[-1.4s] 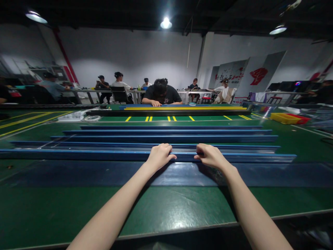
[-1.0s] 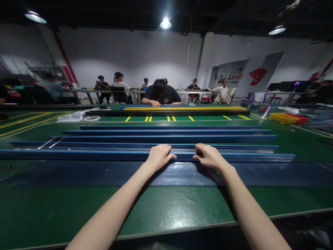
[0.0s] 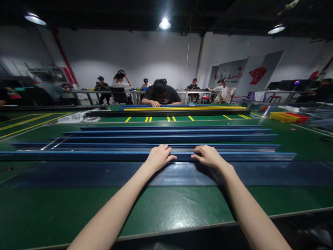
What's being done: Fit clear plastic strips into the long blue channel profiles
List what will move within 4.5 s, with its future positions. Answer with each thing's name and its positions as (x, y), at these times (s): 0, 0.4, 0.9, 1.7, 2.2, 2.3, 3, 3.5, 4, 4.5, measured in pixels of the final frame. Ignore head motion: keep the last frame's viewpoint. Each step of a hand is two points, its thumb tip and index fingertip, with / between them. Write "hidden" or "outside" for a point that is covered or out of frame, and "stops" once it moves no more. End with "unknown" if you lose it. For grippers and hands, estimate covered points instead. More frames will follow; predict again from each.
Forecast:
right hand: (191, 155)/(195, 158) (195, 155)/(198, 158) (195, 155)/(193, 154) (194, 155)/(191, 153) (192, 156)/(191, 152) (191, 156)/(191, 152) (190, 156)/(191, 152) (185, 156)/(188, 154) (186, 155)/(189, 157) (188, 155)/(192, 158)

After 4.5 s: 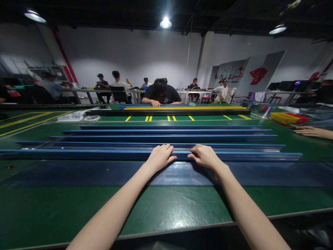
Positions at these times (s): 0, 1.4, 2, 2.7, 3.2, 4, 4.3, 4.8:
long blue channel profile: (151, 151) (157, 152) (164, 153) stops

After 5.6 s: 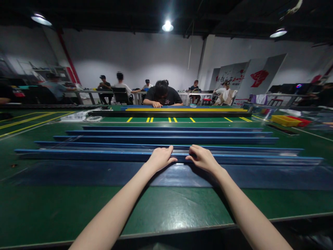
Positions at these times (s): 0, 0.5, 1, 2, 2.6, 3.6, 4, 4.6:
long blue channel profile: (166, 153) (173, 154) (181, 153) (183, 153) (182, 153) (179, 154) stops
right hand: (186, 156)/(190, 157) (189, 156)/(193, 157) (193, 156)/(198, 158) (193, 156)/(197, 157) (193, 156)/(197, 157) (185, 158)/(187, 156) (185, 157)/(190, 156) (185, 158)/(192, 157)

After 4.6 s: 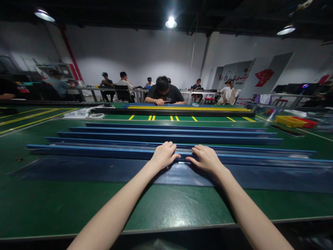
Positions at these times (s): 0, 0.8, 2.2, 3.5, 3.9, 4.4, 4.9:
long blue channel profile: (180, 153) (194, 154) (208, 154) stops
right hand: (187, 157)/(193, 156) (196, 156)/(203, 158) (194, 157)/(200, 158) (197, 157)/(201, 157) (195, 157)/(198, 155) (191, 158)/(194, 154) (189, 156)/(191, 155)

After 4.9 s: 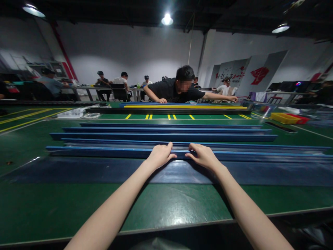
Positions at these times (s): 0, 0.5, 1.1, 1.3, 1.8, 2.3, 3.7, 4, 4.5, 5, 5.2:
long blue channel profile: (207, 151) (207, 151) (207, 152) (207, 152) (222, 152) (221, 152) (236, 153) stops
left hand: (176, 156)/(171, 149) (176, 156)/(171, 152) (176, 156)/(170, 152) (176, 156)/(170, 152) (177, 157)/(170, 152) (178, 155)/(170, 153) (176, 156)/(170, 153) (176, 156)/(170, 152) (175, 157)/(171, 151) (171, 156)/(167, 152) (168, 157)/(164, 152)
right hand: (187, 154)/(189, 153) (187, 154)/(190, 154) (185, 154)/(190, 153) (185, 153)/(191, 154) (196, 152)/(201, 153) (196, 153)/(200, 153) (193, 153)/(196, 153) (190, 154)/(194, 153) (185, 152)/(191, 154) (180, 145)/(187, 150) (181, 144)/(186, 149)

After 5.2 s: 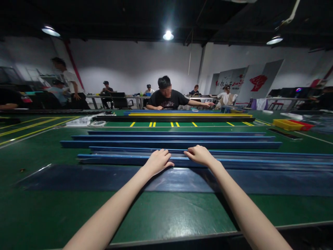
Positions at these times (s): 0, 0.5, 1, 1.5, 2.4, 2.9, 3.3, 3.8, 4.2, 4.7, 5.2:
long blue channel profile: (241, 160) (246, 159) (243, 159) (243, 159) (241, 160) (241, 159) (240, 160) (241, 160) (251, 160) (252, 161) (254, 161)
right hand: (186, 152)/(191, 157) (192, 152)/(194, 158) (192, 152)/(194, 159) (192, 152)/(194, 159) (192, 152)/(194, 159) (192, 153)/(193, 159) (185, 157)/(188, 161) (185, 161)/(189, 164) (195, 161)/(198, 165) (189, 164)/(193, 163) (183, 163)/(187, 163)

